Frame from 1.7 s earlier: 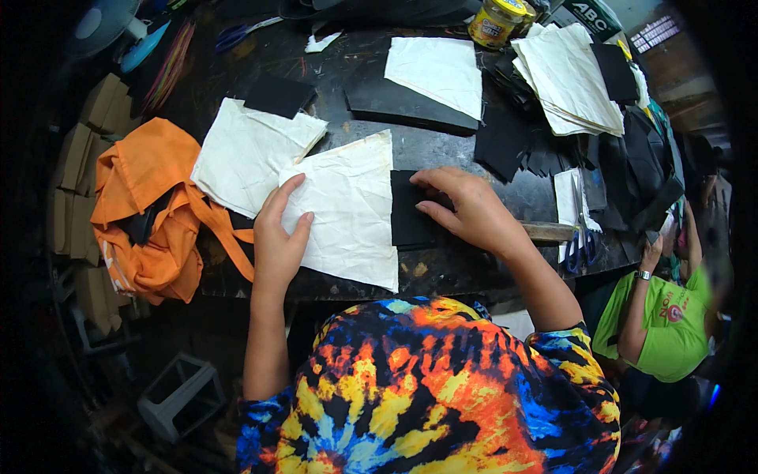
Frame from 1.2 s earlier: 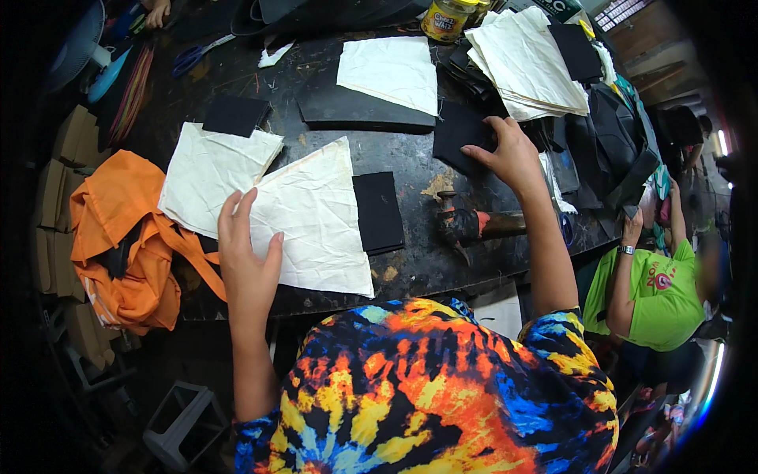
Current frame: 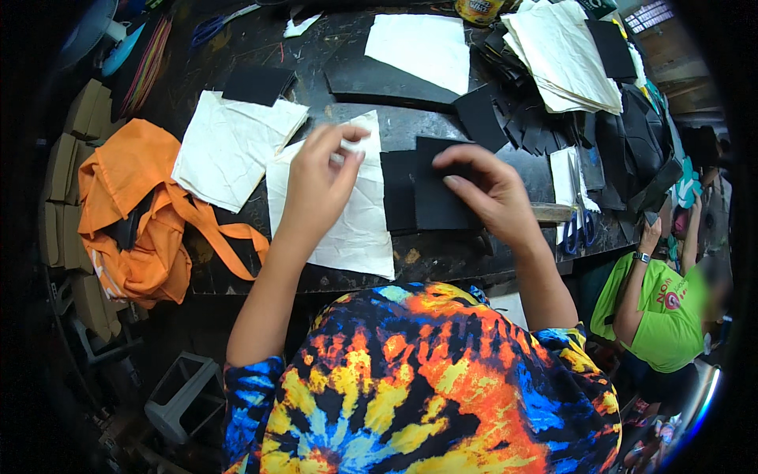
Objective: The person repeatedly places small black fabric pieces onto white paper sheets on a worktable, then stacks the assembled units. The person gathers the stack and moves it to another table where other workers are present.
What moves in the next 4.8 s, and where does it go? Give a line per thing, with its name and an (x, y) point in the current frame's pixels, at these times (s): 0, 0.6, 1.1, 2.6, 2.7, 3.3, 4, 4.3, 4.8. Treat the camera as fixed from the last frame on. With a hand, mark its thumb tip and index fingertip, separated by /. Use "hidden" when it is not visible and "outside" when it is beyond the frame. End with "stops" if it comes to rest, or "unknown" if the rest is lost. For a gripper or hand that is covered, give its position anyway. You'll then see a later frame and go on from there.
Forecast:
small black fabric piece: (445, 184) (397, 188) (395, 187) (407, 190) stops
white sheet: (422, 49) (422, 49) (422, 49) (406, 40) (406, 40) (395, 86) (321, 198) (339, 202) (347, 200)
left hand: (360, 158)/(368, 133) (373, 215)/(363, 192) (384, 226)/(365, 197) (350, 50)/(342, 20) (351, 53)/(343, 22) (329, 25)/(337, 17) (290, 153)/(309, 136) (341, 147)/(353, 139) (340, 142)/(350, 130)
right hand: (448, 182)/(440, 153) (406, 196)/(398, 182) (413, 193)/(399, 174) (433, 58)/(448, 34) (433, 59)/(448, 35) (436, 91)/(399, 37) (398, 253)/(384, 230) (380, 271)/(370, 249) (472, 158)/(478, 142)

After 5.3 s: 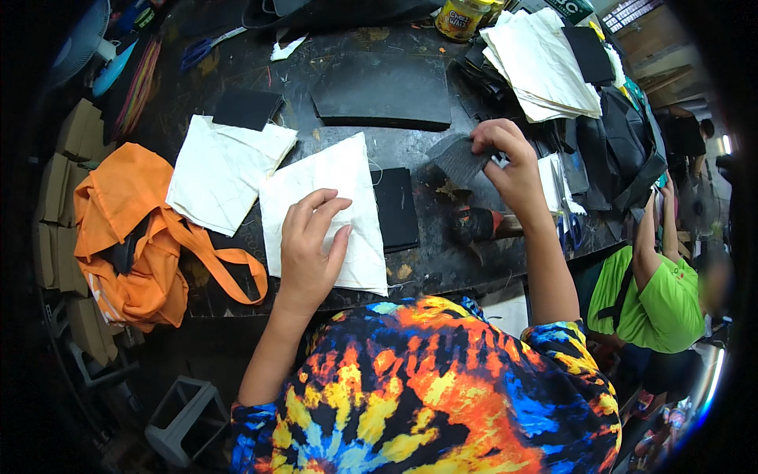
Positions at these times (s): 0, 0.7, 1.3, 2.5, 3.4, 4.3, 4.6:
hammer with wooden handle and red tape: (495, 224) (495, 224) (495, 224) (453, 181) (412, 257) (496, 186) (492, 186)
small black fabric piece: (459, 159) (389, 209) (380, 222) (384, 210) (384, 210) (324, 140) (244, 100)
white sheet: (332, 207) (332, 207) (332, 207) (332, 207) (332, 207) (262, 186) (243, 157)
left hand: (344, 228)/(347, 202) (356, 233)/(352, 203) (375, 246)/(356, 200) (329, 186)/(319, 141) (325, 180)/(313, 139) (250, 161)/(237, 136) (215, 150)/(192, 110)
right hand: (487, 165)/(480, 149) (406, 217)/(396, 191) (406, 231)/(390, 220) (449, 214)/(456, 173) (434, 265)/(431, 238) (504, 200)/(512, 175) (491, 201)/(501, 156)

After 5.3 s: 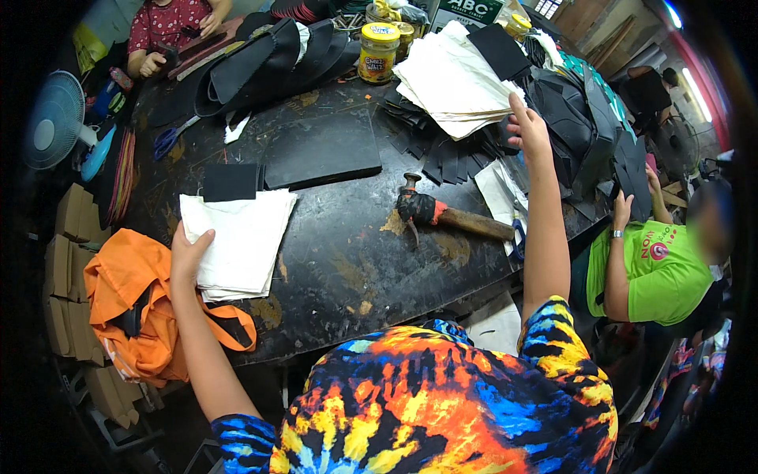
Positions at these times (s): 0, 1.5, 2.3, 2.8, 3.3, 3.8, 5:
small black fabric piece: (231, 182) (231, 182) (249, 109) (279, 173) hidden hidden hidden
white sheet: (239, 239) (239, 239) (276, 212) (309, 241) hidden hidden hidden
stack of white sheets with black tabs: (239, 242) (235, 245) (273, 218) (291, 245) hidden hidden hidden
thick stack of white sheets with black tabs: (457, 78) (446, 81) (347, 179) (323, 230) (308, 221) (332, 235) (323, 258)
left hand: (211, 231)/(201, 216) (206, 230)/(201, 218) (220, 195)/(219, 179) (270, 236)/(255, 219) (251, 288)/(257, 239) (216, 275)/(277, 220) (282, 302)/(288, 265)
right hand: (508, 95)/(506, 108) (475, 83)/(482, 76) (328, 148)/(316, 137) (344, 196)/(337, 186) (363, 204)/(351, 181) (370, 201)/(363, 188) (425, 183)/(345, 92)

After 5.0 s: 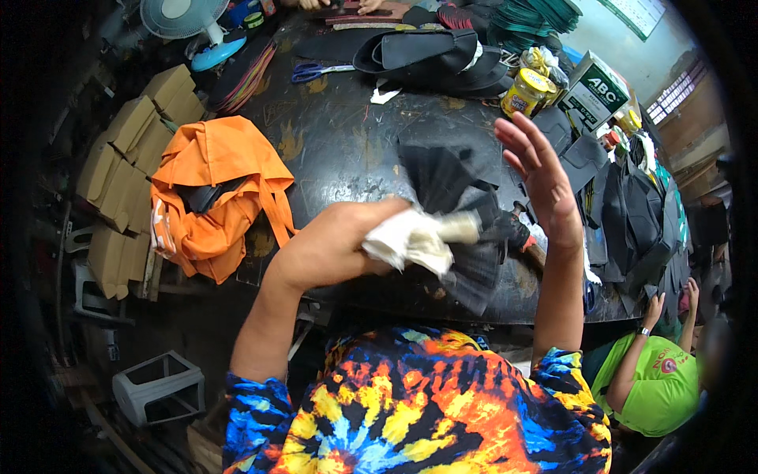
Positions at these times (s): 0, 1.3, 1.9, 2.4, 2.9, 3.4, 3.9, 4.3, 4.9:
thick stack of white sheets with black tabs: (432, 235) (397, 205) (384, 128) (399, 148) (380, 170) (376, 197) (433, 206) (479, 227) (463, 251)
left hand: (384, 252)/(410, 223) (385, 203)/(361, 147) (329, 146)/(348, 131) (335, 152)/(361, 141) (324, 161)/(345, 148) (327, 181)/(339, 179) (368, 197)/(383, 191) (418, 228)/(426, 214) (401, 274)/(422, 259)
right hand: (568, 203)/(514, 114) (394, 270)/(377, 240) (395, 203)/(393, 181) (395, 215)/(393, 195) (389, 227)/(389, 208) (393, 236)/(394, 210) (391, 234)/(389, 206) (390, 226)/(390, 188) (388, 213)/(382, 184)

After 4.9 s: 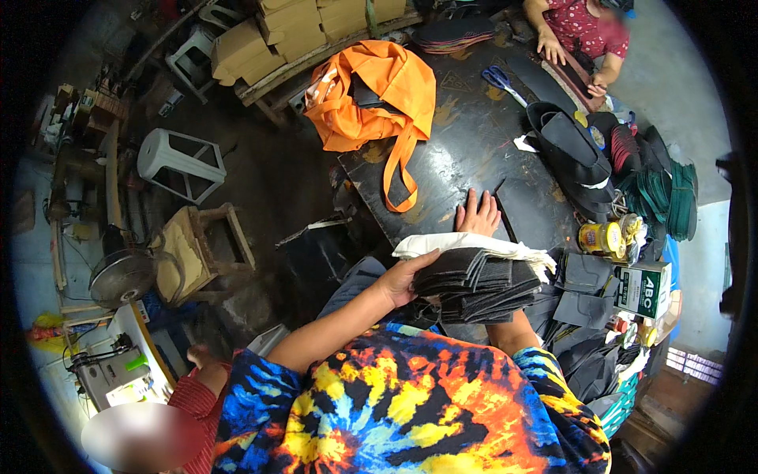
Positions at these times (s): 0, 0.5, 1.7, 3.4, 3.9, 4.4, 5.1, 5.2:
thick stack of white sheets with black tabs: (474, 273) (466, 278) (469, 281) (242, 335) (231, 371) (257, 444) (344, 465) (346, 467)
left hand: (434, 248)/(451, 253) (428, 261)/(440, 259) (435, 264)/(443, 262) (228, 353)/(236, 342) (226, 391)/(232, 375) (264, 456)/(262, 451) outside/(362, 470) outside/(367, 471)
right hand: (460, 208)/(474, 189) (458, 206)/(472, 188) (449, 212)/(467, 191) (460, 269)/(465, 223) (424, 241)/(430, 211) (284, 296)/(273, 274) (277, 363)/(270, 351) (281, 375)/(275, 363)

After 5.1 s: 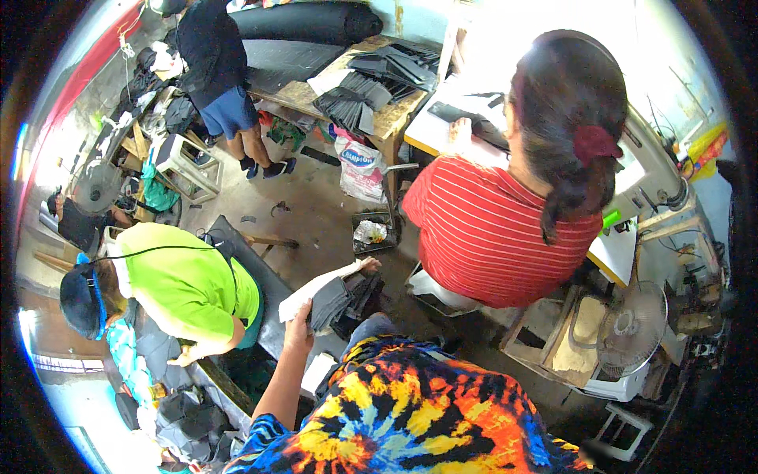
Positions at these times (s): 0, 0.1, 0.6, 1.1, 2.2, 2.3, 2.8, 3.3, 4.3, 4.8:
thick stack of white sheets with black tabs: (332, 295) (325, 284) (306, 216) (309, 178) (319, 110) (320, 110) (300, 95) (309, 79) (300, 93) (298, 98)
tied bundle of black cut pieces: (353, 102) (353, 102) (353, 102) (353, 102) (353, 102) (353, 102) (353, 102) (379, 108) (347, 91) (347, 91)
left hand: (310, 301)/(309, 296) (302, 292)/(301, 289) (284, 218)/(281, 213) (306, 176)/(306, 153) (299, 108)/(309, 115) (302, 110)/(311, 116) (279, 87)/(293, 95) (288, 72)/(302, 80) (279, 84)/(292, 91) (278, 88)/(292, 96)
right hand: (458, 351)/(468, 341) (450, 342)/(459, 333) (378, 265)/(385, 254) (314, 190)/(314, 155) (313, 108)/(334, 113) (310, 105)/(333, 110) (337, 92)/(349, 93) (375, 106)/(406, 116) (394, 33)/(399, 35) (409, 44)/(412, 45)

